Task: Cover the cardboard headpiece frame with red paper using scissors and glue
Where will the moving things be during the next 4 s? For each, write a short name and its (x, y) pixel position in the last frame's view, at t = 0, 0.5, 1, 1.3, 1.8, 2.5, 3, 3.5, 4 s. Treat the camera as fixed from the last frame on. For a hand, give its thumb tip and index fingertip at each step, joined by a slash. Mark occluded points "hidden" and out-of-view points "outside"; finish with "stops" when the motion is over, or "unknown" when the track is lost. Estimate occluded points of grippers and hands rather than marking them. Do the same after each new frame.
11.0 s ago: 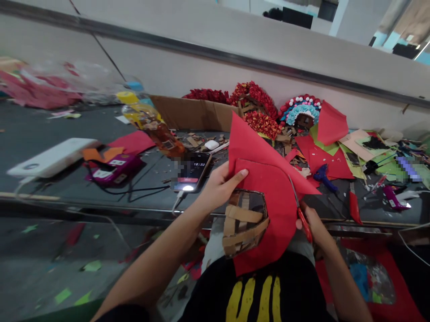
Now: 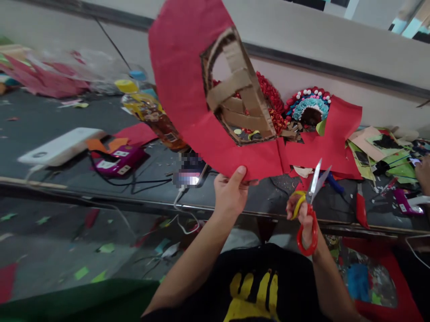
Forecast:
cardboard headpiece frame with red paper: (215, 94) (226, 99) (234, 106) (239, 109) (235, 109) (253, 122) (265, 135) (300, 157) (288, 168)
red and yellow scissors: (308, 202) (290, 212) (292, 210) (294, 205) (294, 200) (299, 191) (303, 189) (297, 203) (307, 197)
left hand: (246, 168)/(242, 167) (253, 175)/(247, 176) (257, 180)/(252, 183) (261, 184)/(256, 187) (261, 183)/(257, 185) (258, 175)/(255, 175) (266, 185)/(262, 188) (262, 190)/(272, 182) (284, 204)/(286, 195)
right hand: (303, 213)/(290, 203) (274, 224)/(277, 212) (281, 215)/(281, 212) (287, 211)/(286, 211) (286, 208)/(286, 206) (312, 188)/(291, 198) (300, 189)/(297, 193) (309, 191)/(299, 193) (297, 192)/(298, 189)

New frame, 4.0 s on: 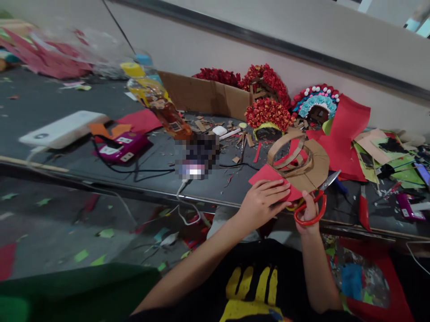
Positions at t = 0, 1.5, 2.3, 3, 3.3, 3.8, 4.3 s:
cardboard headpiece frame with red paper: (294, 165) (291, 169) (281, 166) (264, 158) (256, 155) (258, 159) (256, 157)
red and yellow scissors: (316, 197) (312, 196) (303, 184) (304, 162) (297, 169) (295, 175) (295, 175)
blue glue gun: (341, 188) (341, 188) (341, 188) (341, 188) (341, 188) (333, 175) (353, 176)
left hand: (289, 202)/(291, 193) (272, 198)/(279, 196) (263, 186)/(268, 186) (250, 170)/(245, 165) (246, 169)/(241, 161) (247, 174)/(241, 166) (245, 173)/(240, 164)
right hand: (302, 191)/(303, 188) (305, 192)/(305, 194) (300, 181)/(302, 183) (295, 170)/(299, 169) (292, 177)/(294, 168) (334, 179)/(338, 176) (346, 182)/(345, 186)

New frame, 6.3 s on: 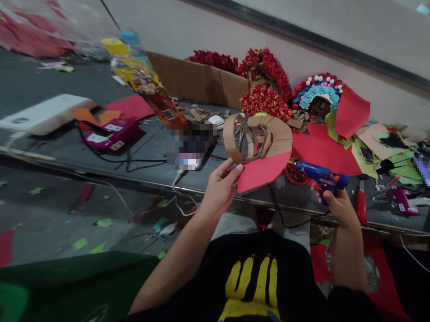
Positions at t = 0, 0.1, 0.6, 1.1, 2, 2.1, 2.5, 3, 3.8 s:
blue glue gun: (323, 177) (323, 177) (325, 180) (324, 178) (315, 186) (315, 186) (319, 183) (327, 175) (328, 166)
right hand: (320, 190)/(313, 187) (320, 192)/(314, 188) (322, 195)/(317, 189) (322, 192)/(317, 187) (313, 201)/(310, 199) (313, 202)/(311, 201) (316, 198)/(315, 195) (324, 187)/(324, 193) (327, 171)/(331, 166)

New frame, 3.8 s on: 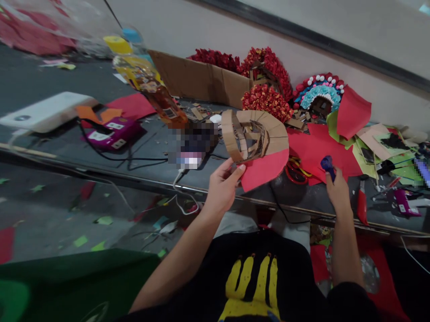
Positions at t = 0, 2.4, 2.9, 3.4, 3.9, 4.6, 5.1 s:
cardboard headpiece frame with red paper: (257, 148) (254, 150) (253, 150) (248, 149) (239, 146) stops
red and yellow scissors: (296, 168) (296, 168) (292, 166) (297, 160) (298, 161) (294, 186) (295, 184)
left hand: (247, 167)/(244, 156) (243, 173)/(241, 163) (241, 172)/(238, 162) (238, 171)/(235, 160) (234, 170)/(230, 159) stops
right hand: (328, 172)/(332, 167) (267, 223)/(266, 215) (302, 179)/(301, 172) (301, 172)/(302, 166) (295, 171)/(293, 169) (293, 195)/(297, 182) (296, 192)/(300, 179)

